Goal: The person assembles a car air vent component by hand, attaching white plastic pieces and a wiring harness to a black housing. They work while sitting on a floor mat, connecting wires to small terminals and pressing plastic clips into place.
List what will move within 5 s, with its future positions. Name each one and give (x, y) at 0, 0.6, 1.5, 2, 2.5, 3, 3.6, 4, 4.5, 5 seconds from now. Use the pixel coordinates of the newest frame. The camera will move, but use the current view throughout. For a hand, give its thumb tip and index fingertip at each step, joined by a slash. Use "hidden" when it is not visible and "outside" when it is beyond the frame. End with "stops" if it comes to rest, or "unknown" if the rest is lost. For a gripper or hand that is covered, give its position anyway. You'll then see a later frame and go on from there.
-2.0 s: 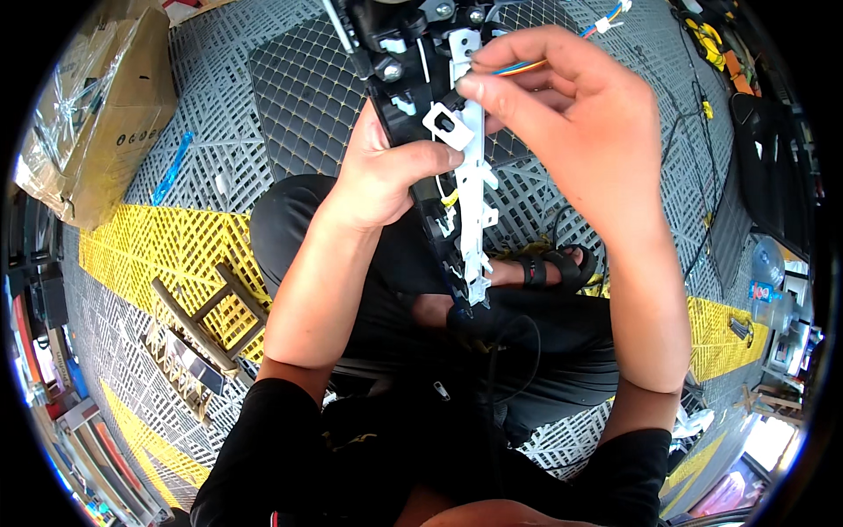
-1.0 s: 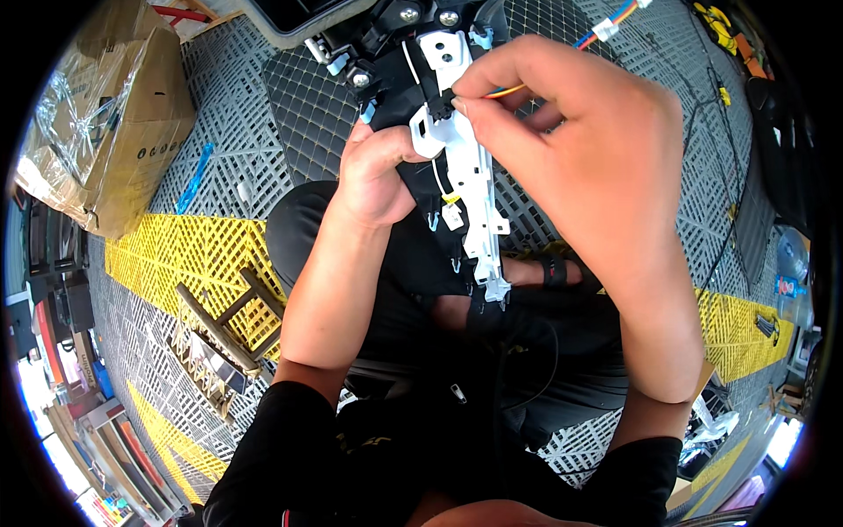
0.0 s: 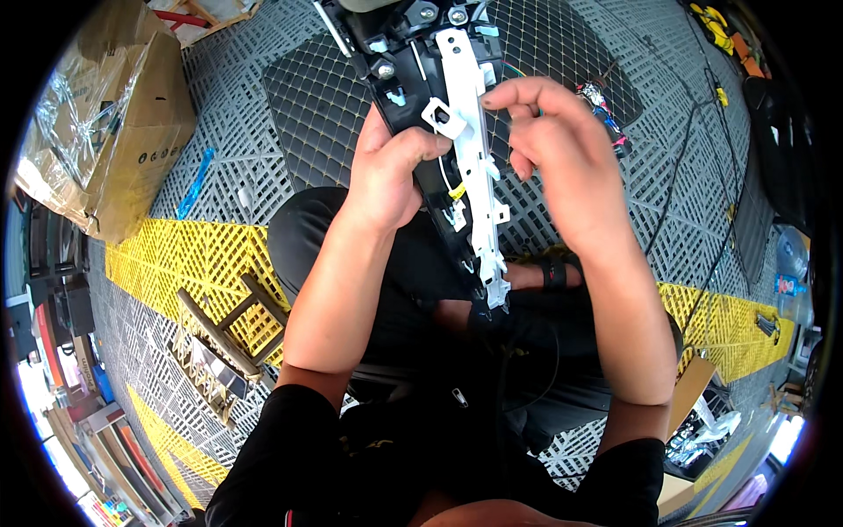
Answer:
black car air vent assembly with white plastic strip: (452, 134) (438, 134) (464, 129) (465, 132) (463, 130) (455, 132) (467, 128) (470, 127) (474, 131) (482, 130)
multicolored wire harness with black module: (514, 72) (496, 77) (567, 94) (588, 68) (564, 70) (554, 49) (534, 70) (515, 37) (508, 37) (524, 36)
left hand: (429, 138)/(448, 81) (374, 100)/(453, 91) (472, 121)/(458, 86) (462, 128)/(462, 92) (460, 128)/(459, 91) (449, 123)/(455, 89) (469, 125)/(462, 86) (467, 124)/(470, 88) (499, 149)/(491, 87) (514, 159)/(493, 94)
right hand: (511, 130)/(492, 106) (442, 136)/(457, 106) (544, 89)/(524, 52) (523, 91)/(530, 53) (499, 82)/(509, 68) (488, 84)/(496, 66) (489, 88)/(490, 67) (502, 106)/(482, 86) (526, 99)/(500, 82) (535, 103)/(504, 84)

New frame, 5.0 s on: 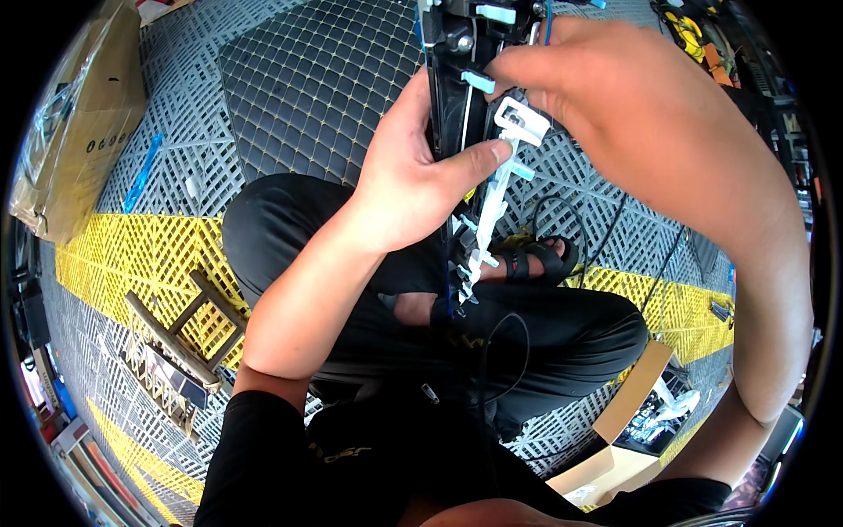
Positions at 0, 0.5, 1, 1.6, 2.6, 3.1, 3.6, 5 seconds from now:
black car air vent assembly with white plastic strip: (479, 119) (518, 107) (533, 104) (514, 120) (443, 155) (458, 147) (458, 151) (556, 240)
multicolored wire harness with black module: (548, 29) hidden hidden hidden hidden (565, 224) (580, 252) (598, 299)
left hand: (506, 151)/(489, 82) (530, 142)/(485, 45) (536, 139)/(494, 51) (528, 135)/(506, 64) (430, 84)/(433, 63) (426, 104)/(422, 88) (421, 115)/(428, 108) (525, 403)/(573, 290)
right hand: (548, 97)/(516, 73) (555, 129)/(537, 69) (569, 136)/(548, 74) (541, 128)/(533, 90) (628, 83)/(620, 125) (567, 250)/(551, 241) (622, 282)/(582, 274) (542, 364)/(572, 314)

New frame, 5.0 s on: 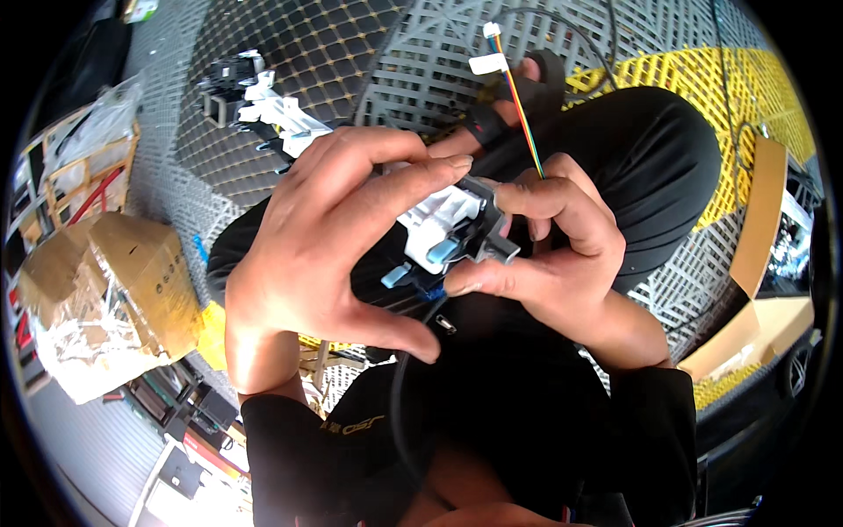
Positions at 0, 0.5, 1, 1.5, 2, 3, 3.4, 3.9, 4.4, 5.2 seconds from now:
black car air vent assembly with white plastic strip: (316, 148) (64, 372) hidden hidden hidden (57, 365) (192, 294) (250, 272) stops
multicolored wire harness with black module: (529, 138) hidden hidden hidden hidden hidden (295, 218) (488, 244) (493, 251) (474, 268)
right hand: (446, 301)/(479, 196) (89, 329)/(49, 302) unknown

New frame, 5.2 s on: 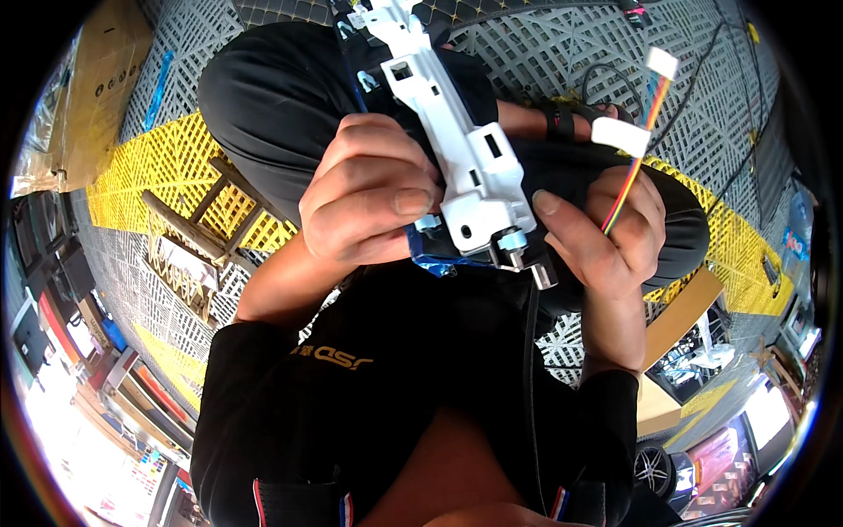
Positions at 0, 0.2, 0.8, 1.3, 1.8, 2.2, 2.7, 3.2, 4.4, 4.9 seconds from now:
black car air vent assembly with white plastic strip: (395, 46) (388, 56) (394, 68) (491, 53) (628, 81) (568, 2) outside outside hidden outside
multicolored wire harness with black module: (623, 195) (606, 178) (512, 163) (523, 167) (536, 172) hidden hidden hidden (413, 51) (519, 122)
left hand: (460, 235)/(432, 198) (443, 241)/(399, 208) (432, 239)/(412, 231) (455, 264)/(470, 197) (556, 287)/(589, 221) (481, 279)/(455, 187) (506, 309)/(426, 212) (612, 484)/(308, 278) unknown
right hand: (539, 204)/(535, 198) (513, 210)/(534, 193) (515, 214)/(494, 207) (484, 210)/(442, 178) (523, 209)/(513, 183) (413, 219)/(372, 160) (397, 198)/(328, 132) (473, 272)/(480, 132) (97, 234)/(43, 189) (201, 174)/(164, 114)

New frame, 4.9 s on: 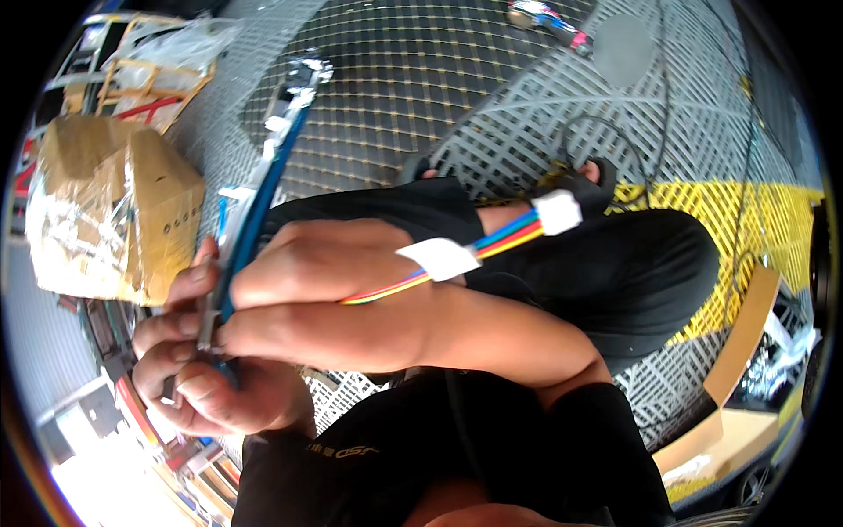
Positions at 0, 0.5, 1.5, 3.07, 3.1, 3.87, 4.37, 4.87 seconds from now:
black car air vent assembly with white plastic strip: (270, 152) (359, 149) (385, 135) (354, 172) (354, 170) (404, 169) (388, 148) (392, 77)
multicolored wire harness with black module: (395, 286) (281, 257) (340, 195) (566, 271) (571, 266) (601, 225) (532, 211) (543, 59)
left hand: (178, 380)/(177, 345) (202, 418)/(172, 375) (231, 331)/(243, 309) (346, 323)/(320, 262) (322, 294)/(300, 239) (404, 164)/(432, 161) (409, 160)/(439, 147) (416, 77)/(419, 74)
right hand: (252, 346)/(234, 336) (217, 380)/(224, 341) (268, 318)/(266, 316) (453, 292)/(454, 271) (458, 286)/(460, 267) (560, 268)/(555, 229) (518, 295)/(511, 249) (546, 124)/(535, 104)

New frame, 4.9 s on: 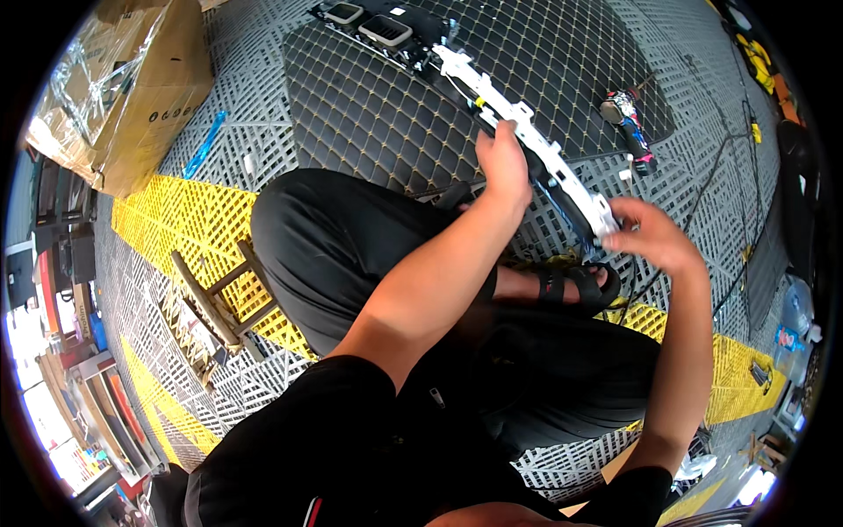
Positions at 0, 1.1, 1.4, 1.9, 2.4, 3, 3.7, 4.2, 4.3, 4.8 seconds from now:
black car air vent assembly with white plastic strip: (494, 112) (500, 109) (530, 146) (530, 146) hidden hidden hidden hidden hidden hidden
multicolored wire harness with black module: (631, 188) (577, 472) (491, 507) (489, 503) (489, 494) (492, 508) outside outside outside outside
left hand: (507, 121)/(507, 116) (519, 122)/(514, 114) (699, 193)/(706, 177) (664, 464)/(667, 474) (565, 519)/(564, 523) (551, 500)/(550, 508) (553, 500)/(552, 507) (554, 503)/(552, 507) (558, 522)/outside outside
right hand: (603, 245)/(597, 215) (574, 453)/(579, 457) (500, 496)/(499, 504) (496, 489)/(495, 497) (497, 483)/(497, 494) (503, 502)/(502, 507) outside outside outside outside

